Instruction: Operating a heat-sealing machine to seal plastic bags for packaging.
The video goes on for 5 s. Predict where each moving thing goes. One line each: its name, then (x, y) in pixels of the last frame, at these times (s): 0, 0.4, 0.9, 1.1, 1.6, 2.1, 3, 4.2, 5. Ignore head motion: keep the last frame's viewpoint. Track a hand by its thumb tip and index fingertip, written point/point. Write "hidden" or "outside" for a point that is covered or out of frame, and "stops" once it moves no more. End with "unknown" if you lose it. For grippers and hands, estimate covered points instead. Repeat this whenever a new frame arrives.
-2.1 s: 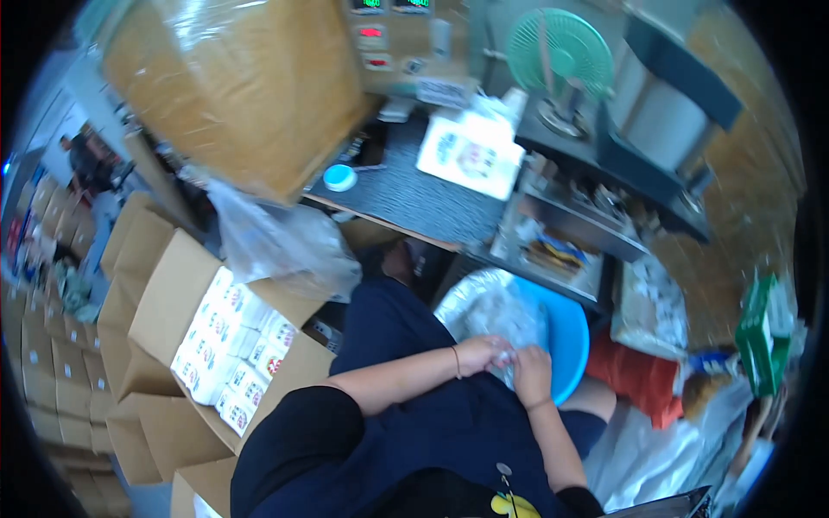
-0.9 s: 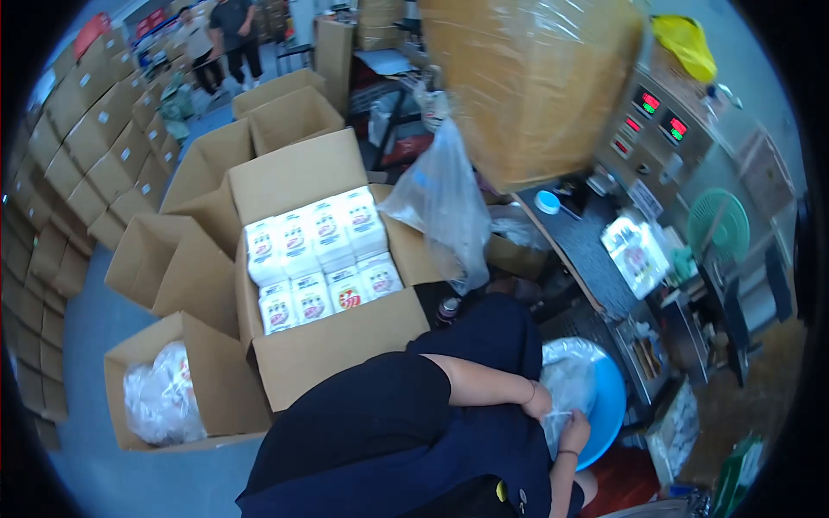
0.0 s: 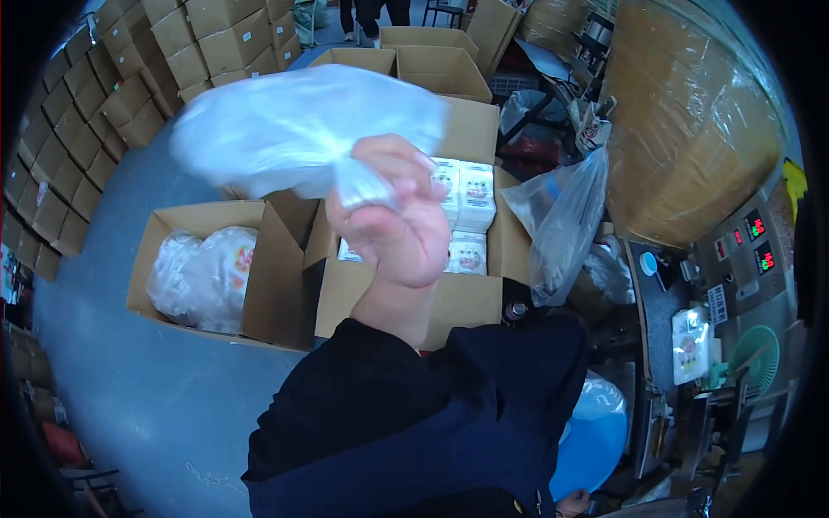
filled clear plastic bag: (304, 127) (175, 257) hidden hidden hidden hidden hidden hidden hidden
clear plastic liner bag: (596, 399) (596, 399) (594, 418) (589, 419) (614, 429) (602, 445) (590, 437) (624, 459) (596, 446)
left hand: (391, 227)/(437, 193) (602, 328)/(602, 324) (590, 382)/(574, 384) (585, 377)/(574, 383) (600, 400)/(593, 399) (575, 418)/(588, 414) (606, 401)/(612, 391) (596, 387)/(610, 382) (537, 405)/(542, 399)
right hand: (584, 487)/(584, 492) (586, 488)/(586, 495) (582, 493)/(580, 498) (586, 490)/(583, 495) (592, 483)/(595, 493) (586, 512)/(587, 512) (600, 491)/(603, 490) (571, 494)/(581, 495) (525, 468)/(546, 471)

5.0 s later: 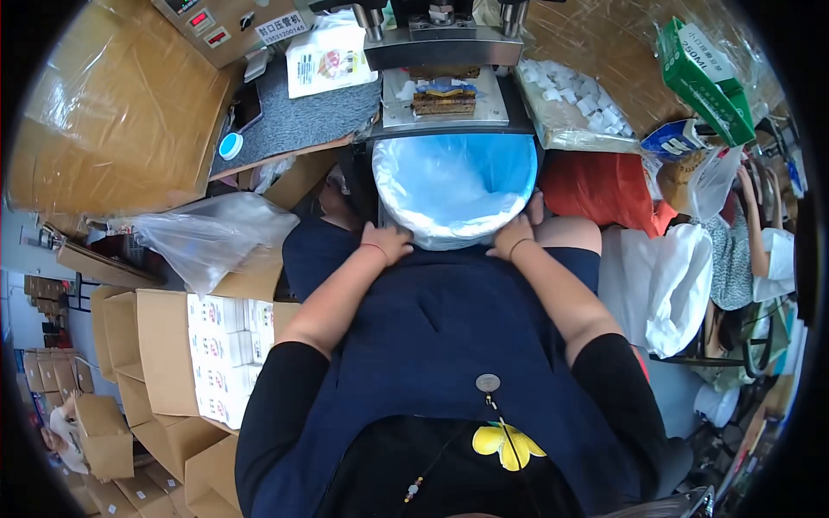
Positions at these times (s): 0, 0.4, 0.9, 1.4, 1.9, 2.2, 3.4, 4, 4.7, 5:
clear plastic liner bag: (449, 194) (442, 183) (409, 129) stops
stack of printed pouches: (330, 60) (330, 60) (335, 66) (317, 87) (320, 74) stops
printed white pouch: hidden hidden hidden hidden hidden hidden (333, 142) (478, 187) (489, 205) (490, 202)
small white plastic spout: hidden hidden hidden hidden (451, 96) (479, 86) hidden hidden hidden hidden
small white plastic spout: hidden hidden hidden hidden hidden hidden (569, 93) (480, 121) (494, 118) (498, 137)
left hand: (408, 251)/(403, 239) (391, 224)/(387, 218) (355, 52)/(345, 40) (340, 138)/(328, 106) (429, 162)/(428, 169) (449, 168)/(455, 180) (338, 145)/(337, 126) (466, 172)/(482, 181) (478, 192)/(488, 197) (483, 191)/(495, 198)
right hand: (488, 255)/(497, 222) (467, 235)/(467, 235) (526, 194)/(521, 191) (557, 92)/(559, 85) (464, 101)/(459, 92) (487, 83)/(480, 77) (562, 102)/(561, 92) (482, 114)/(481, 117) (499, 115)/(499, 116) (502, 129)/(500, 129)

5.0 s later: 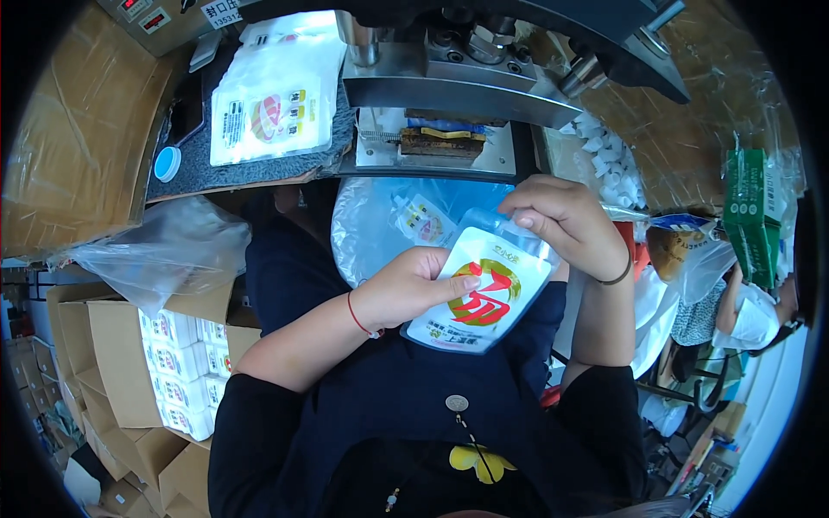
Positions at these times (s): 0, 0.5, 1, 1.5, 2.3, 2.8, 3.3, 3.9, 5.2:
printed white pouch: (481, 285) (480, 285) (452, 206) (450, 205) (450, 205) hidden hidden hidden hidden
printed white pouch: hidden hidden hidden (293, 155) (477, 272) (442, 202) (442, 202) (442, 202) hidden
printed white pouch: hidden hidden hidden hidden hidden hidden (368, 202) (479, 278) (447, 203)
left hand: (477, 281)/(486, 279) (479, 280)/(489, 277) (446, 207)/(456, 193) (313, 183)/(308, 143) (467, 272)/(479, 269) (396, 173)/(377, 143) (352, 214)/(359, 201) (480, 264)/(485, 267) (294, 189)/(298, 155)
right hand: (520, 216)/(513, 206) (520, 216)/(510, 211) (583, 163)/(590, 144) (604, 157)/(608, 143) (535, 203)/(522, 176) (578, 185)/(579, 169) (583, 163)/(572, 161) (527, 180)/(526, 186) (593, 167)/(599, 149)

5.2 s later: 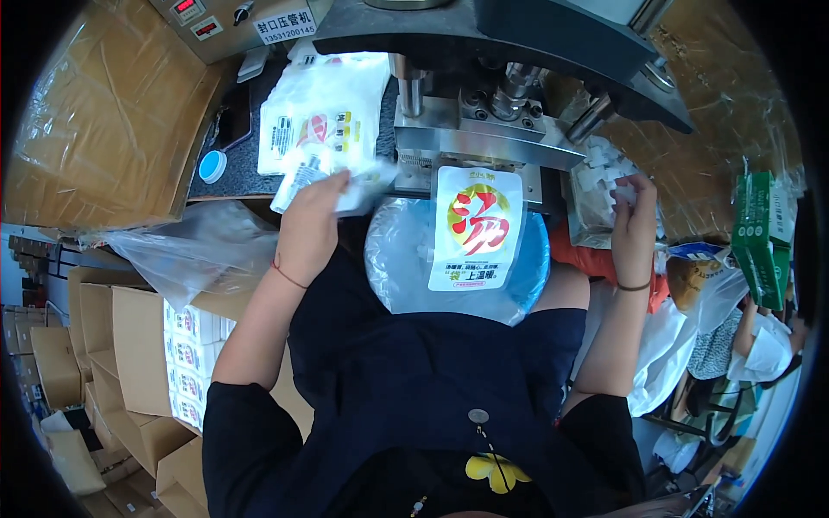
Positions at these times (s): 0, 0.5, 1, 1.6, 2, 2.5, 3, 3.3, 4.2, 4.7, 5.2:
printed white pouch: (337, 185) (492, 281) (476, 225) (472, 228) (472, 228) (472, 228) hidden hidden hidden hidden hidden
printed white pouch: hidden hidden hidden (372, 189) (491, 279) (505, 296) (475, 230) (474, 227) hidden hidden hidden
printed white pouch: hidden hidden hidden hidden hidden hidden hidden (342, 151) (489, 249) (478, 228) (478, 228)
printed white pouch: hidden hidden hidden hidden hidden hidden hidden hidden hidden (320, 137) (453, 236)
small white plastic spout: (623, 194) (520, 202) hidden hidden hidden hidden hidden hidden hidden hidden hidden
small white plastic spout: hidden hidden hidden (558, 202) (526, 221) (535, 238) hidden hidden hidden hidden hidden
small white plastic spout: hidden hidden hidden hidden hidden hidden hidden (599, 191) (504, 180) hidden hidden
left hand: (335, 203)/(342, 172) (482, 271)/(488, 274) (471, 226)/(481, 214) (359, 203)/(365, 197) (481, 268)/(483, 276) (497, 290)/(505, 292) (465, 213)/(471, 202) (351, 186)/(344, 146) (482, 258)/(492, 241) (349, 155)/(326, 111) (439, 252)/(434, 248)
right hand: (614, 197)/(620, 179) (534, 201)/(531, 197) (592, 201)/(588, 177) (563, 204)/(560, 187) (527, 208)/(523, 204) (539, 229)/(531, 220) (587, 196)/(585, 179) (600, 201)/(602, 186) (600, 192)/(606, 175) (603, 198)/(603, 185) (511, 202)/(514, 200)

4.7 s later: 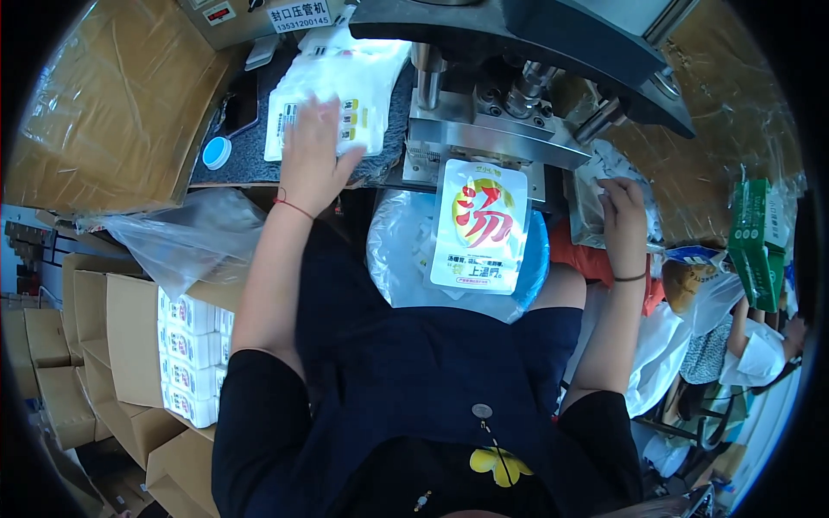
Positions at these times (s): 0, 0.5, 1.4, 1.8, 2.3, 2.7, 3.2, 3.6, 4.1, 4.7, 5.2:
printed white pouch: (329, 127) (459, 230) (475, 222) (475, 222) (475, 222) hidden hidden hidden hidden hidden hidden
printed white pouch: hidden hidden (323, 122) (399, 198) (503, 286) (478, 225) (474, 219) hidden hidden hidden hidden
printed white pouch: hidden hidden hidden hidden hidden hidden (361, 175) (480, 257) (478, 226) (424, 302) (424, 302)
small white plastic spout: hidden hidden hidden (546, 203) (534, 224) hidden hidden hidden hidden hidden hidden
small white plastic spout: hidden hidden hidden hidden hidden hidden (610, 189) (520, 199) (490, 157) hidden hidden
left hand: (357, 146)/(336, 102) (444, 245)/(439, 241) (384, 148)/(356, 111) (387, 208)/(391, 206) (495, 288)/(505, 283) (470, 216)/(477, 204) (354, 196)/(362, 178) (477, 260)/(470, 265) (475, 229)/(482, 222) (510, 378)/(512, 359) (505, 458)/(519, 439)
right hand: (604, 199)/(605, 187) (519, 197)/(522, 196) (603, 194)/(606, 179) (567, 205)/(562, 193) (548, 213)/(537, 203) (589, 194)/(586, 177) (599, 192)/(605, 183) (542, 201)/(538, 190) (594, 190)/(597, 170) (611, 193)/(618, 184) outside/(436, 496)

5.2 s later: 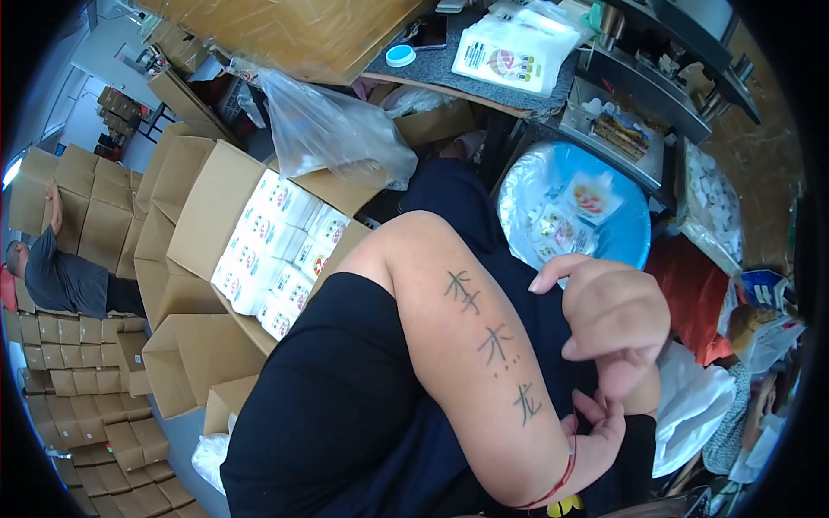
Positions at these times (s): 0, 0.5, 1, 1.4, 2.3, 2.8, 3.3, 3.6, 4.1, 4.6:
left hand: (569, 417)/(591, 396) (550, 422)/(568, 401) (549, 417)/(565, 396) (543, 411)/(558, 391) (534, 409)/(546, 392) (539, 409)/(550, 394) (544, 412)/(555, 398) (544, 408)/(554, 396) (540, 411)/(548, 400) (533, 411)/(541, 402)
right hand: (612, 394)/(572, 339) (501, 494)/(492, 416) (505, 467)/(498, 423) (505, 438)/(519, 402) (515, 465)/(501, 423) (516, 456)/(494, 408) (511, 440)/(500, 390) (515, 448)/(505, 401) (492, 430)/(509, 368) (494, 411)/(499, 349)

